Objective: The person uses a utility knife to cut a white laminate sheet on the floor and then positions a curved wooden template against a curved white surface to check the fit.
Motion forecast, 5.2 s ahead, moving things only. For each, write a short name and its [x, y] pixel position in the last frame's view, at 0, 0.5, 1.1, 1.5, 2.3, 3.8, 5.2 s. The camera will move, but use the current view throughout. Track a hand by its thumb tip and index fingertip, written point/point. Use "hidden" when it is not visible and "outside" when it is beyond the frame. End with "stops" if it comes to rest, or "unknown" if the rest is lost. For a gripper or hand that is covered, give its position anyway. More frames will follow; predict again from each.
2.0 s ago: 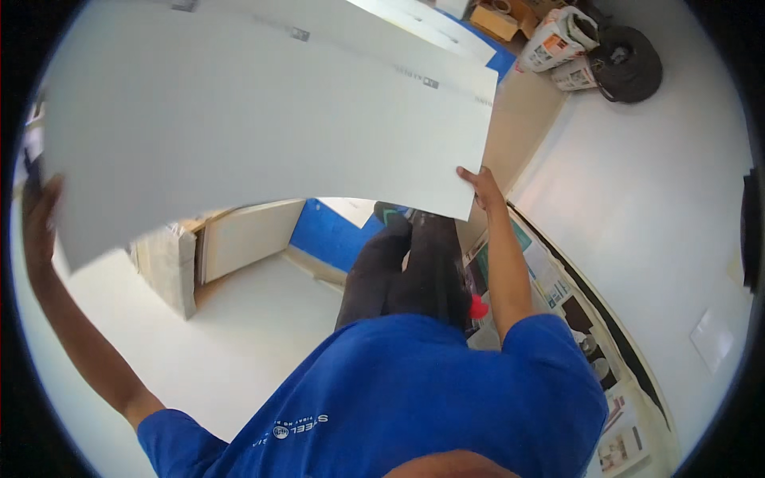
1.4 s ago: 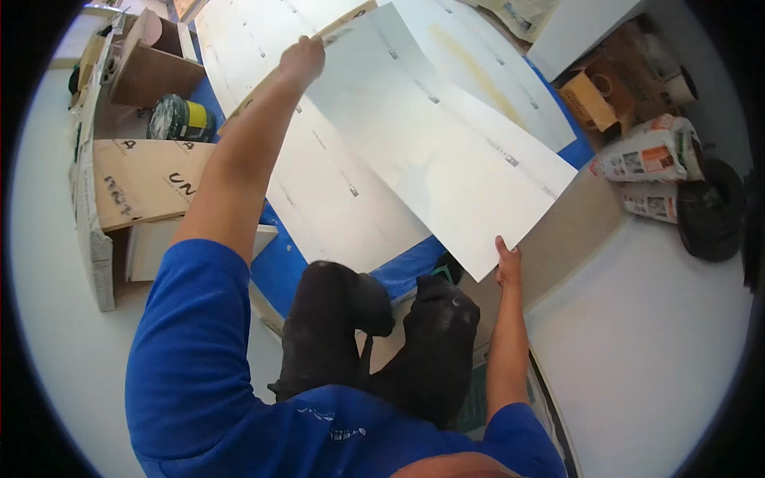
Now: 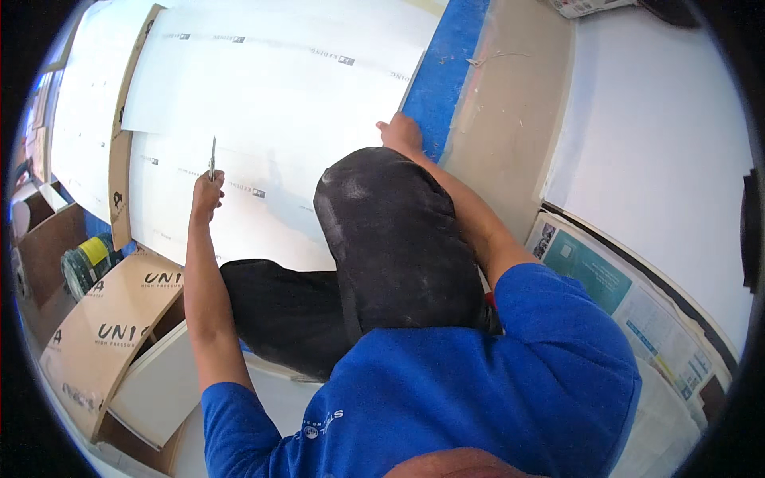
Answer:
small white laminate sheet: [269, 78] [275, 81] [258, 90] [248, 83] [264, 94] [315, 16] [289, 96]
utility knife: [213, 161] [229, 142] [262, 128] [230, 121] [211, 138] hidden [205, 140]
left hand: [223, 175]/[223, 175] [231, 159]/[229, 155] [263, 144]/[260, 135] [236, 128]/[233, 127] [227, 139]/[229, 136] unknown
right hand: [379, 127]/[398, 125] [399, 121]/[411, 122] [384, 112]/[397, 118] [344, 61]/[342, 54] [377, 90]/[381, 93] [458, 45]/[445, 54] [387, 101]/[402, 109]

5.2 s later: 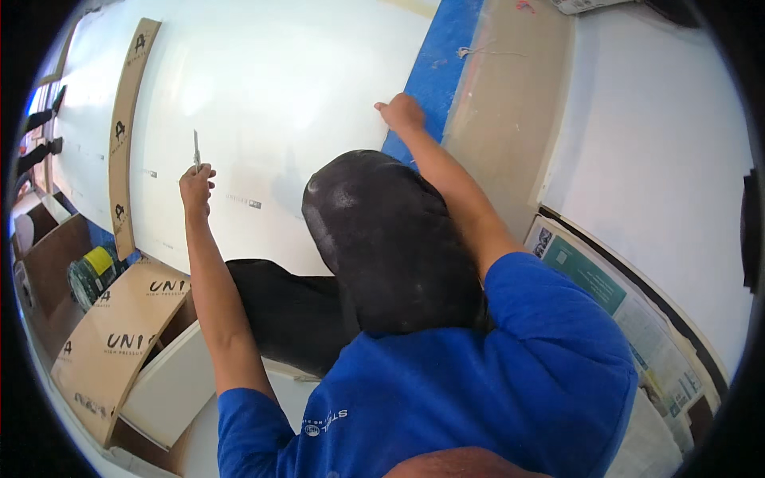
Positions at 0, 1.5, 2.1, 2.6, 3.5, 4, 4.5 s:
small white laminate sheet: [275, 108] [262, 44] [46, 287] hidden hidden hidden [110, 455]
utility knife: [196, 155] [223, 76] hidden hidden hidden hidden [63, 379]
blue pencil: hidden hidden [550, 194] [628, 236] [481, 464] outside outside
left hand: [207, 167]/[210, 169] [262, 68]/[259, 70] unknown
right hand: [375, 107]/[392, 114] [408, 72]/[408, 84] [494, 108]/[494, 124] [537, 234]/[539, 233] [486, 465]/[489, 446] outside outside

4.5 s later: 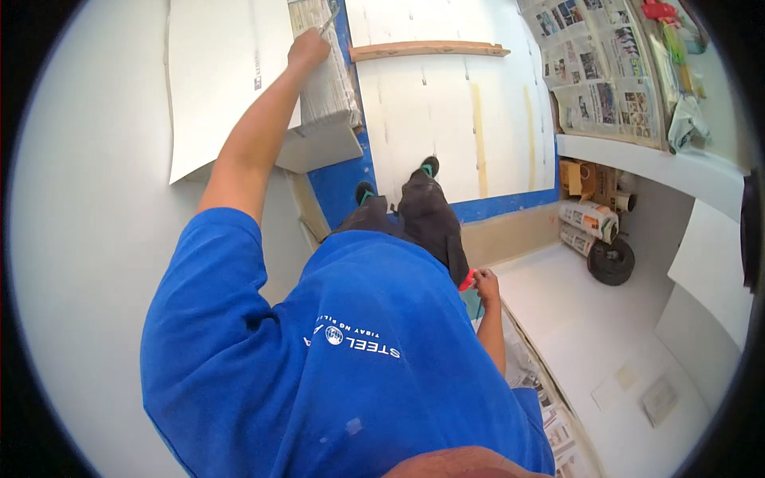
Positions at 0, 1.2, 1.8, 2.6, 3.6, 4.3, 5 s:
small white laminate sheet: [227, 78] [240, 41] [287, 54] [363, 84] stops
large white laminate sheet: [448, 102] [448, 102] [404, 160] [463, 135] [463, 106] [465, 106] [458, 106]
utility knife: [327, 24] [316, 34] hidden hidden hidden [313, 54] [313, 54]
blue pencil: [479, 304] [459, 250] [391, 219] [452, 201] [446, 207] [450, 210] [437, 209]
left hand: [324, 39]/[315, 37] [287, 40]/[263, 34] [388, 209]/[386, 209] [387, 203]/[386, 204] [408, 141]/[409, 142] [412, 155]/[403, 143] [405, 155]/[396, 146]
right hand: [475, 270]/[475, 272] [461, 213]/[459, 217] [405, 199]/[402, 204] [471, 179]/[471, 185] [461, 178]/[461, 179] [461, 187]/[462, 191] [456, 188]/[453, 188]

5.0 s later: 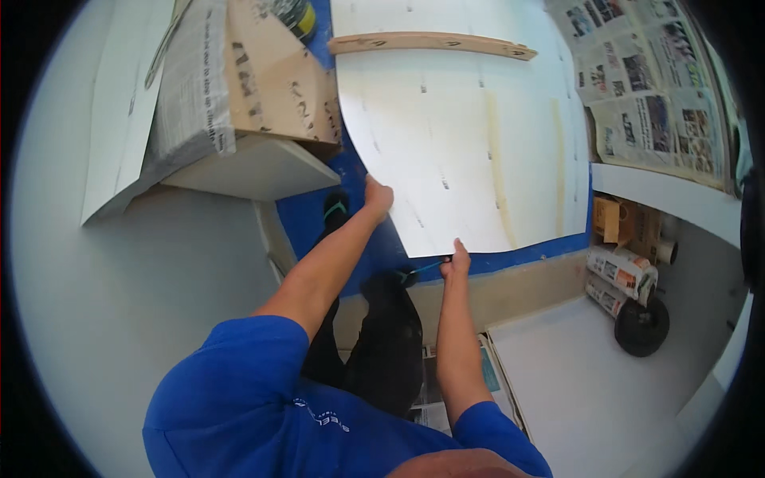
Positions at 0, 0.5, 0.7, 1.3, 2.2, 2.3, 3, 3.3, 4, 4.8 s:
large white laminate sheet: [460, 119] [456, 96] [452, 102] [452, 107] [441, 105] [444, 104] [441, 101] [434, 99] [429, 103] [437, 107]
blue pencil: [428, 266] [475, 237] [458, 243] [472, 244] [492, 244] [493, 247] [491, 237] [499, 239] [472, 242] [485, 253]
brown plywood board: hidden [349, 112] [349, 112] [384, 111] [372, 108] [374, 105] [376, 99] [375, 97] [372, 110] [385, 108]
left hand: [384, 190]/[375, 177] [386, 161]/[388, 169] [369, 174]/[366, 181] [379, 119]/[371, 105] [376, 123]/[349, 107] [378, 122]/[351, 105] [355, 101]/[335, 107] [350, 97]/[344, 105] [361, 99]/[350, 109] [371, 100]/[361, 112]
right hand: [456, 237]/[452, 237] [506, 206]/[505, 204] [493, 211]/[489, 207] [529, 199]/[520, 198] [532, 212]/[523, 217] [534, 216]/[526, 220] [533, 205]/[526, 202] [538, 211]/[531, 210] [526, 205]/[517, 199] [533, 222]/[525, 221]

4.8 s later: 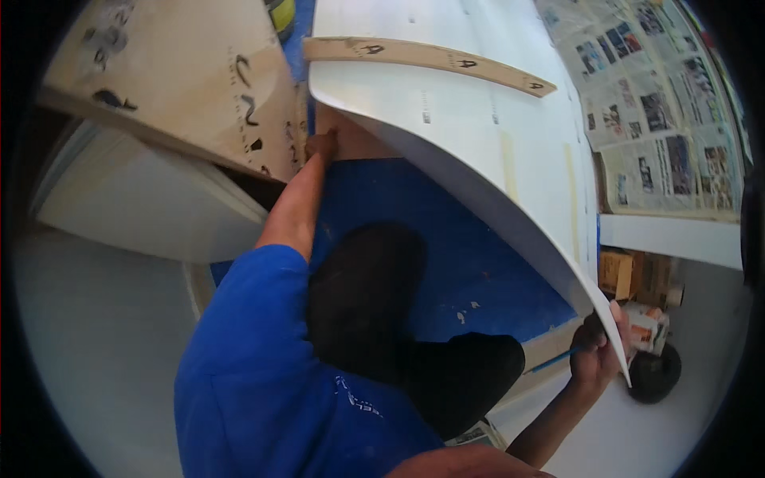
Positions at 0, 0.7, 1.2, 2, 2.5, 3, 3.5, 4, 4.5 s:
large white laminate sheet: [478, 125] [471, 140] [464, 144] [486, 164] [490, 181] [715, 156] hidden hidden hidden
blue pencil: [547, 362] [554, 370] [541, 375] [507, 382] [437, 410] outside hidden hidden hidden
left hand: [335, 127]/[318, 144] [336, 135]/[317, 149] [330, 150]/[309, 167] [315, 170]/[323, 174] [339, 300]/[320, 293] [505, 454]/[469, 445] unknown
right hand: [618, 308]/[608, 309] [616, 322]/[600, 317] [596, 326]/[585, 319] [518, 330]/[510, 331] [435, 367]/[434, 367] [575, 421]/[569, 382] unknown

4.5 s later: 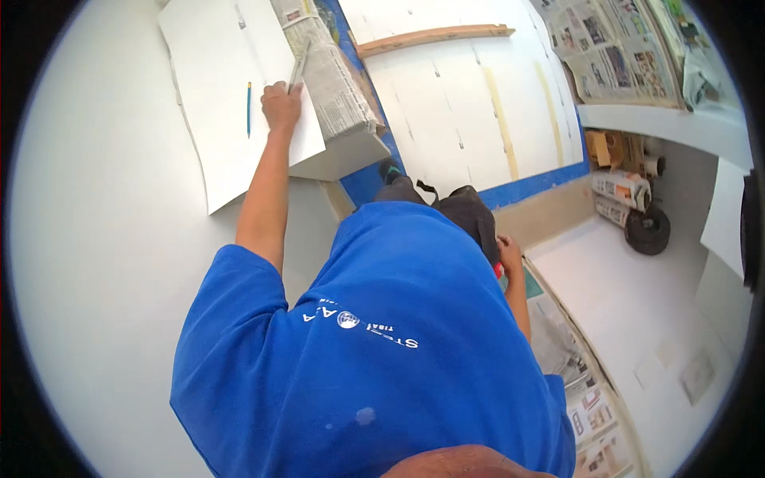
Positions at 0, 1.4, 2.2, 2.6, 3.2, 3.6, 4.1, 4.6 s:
utility knife: [298, 68] [259, 29] outside outside [448, 18] outside outside outside
left hand: [299, 87]/[285, 86] [277, 44]/[284, 43] outside outside [444, 14]/[456, 14] outside outside outside
right hand: [496, 240]/[496, 237] [526, 74]/[525, 74] outside outside outside outside outside outside

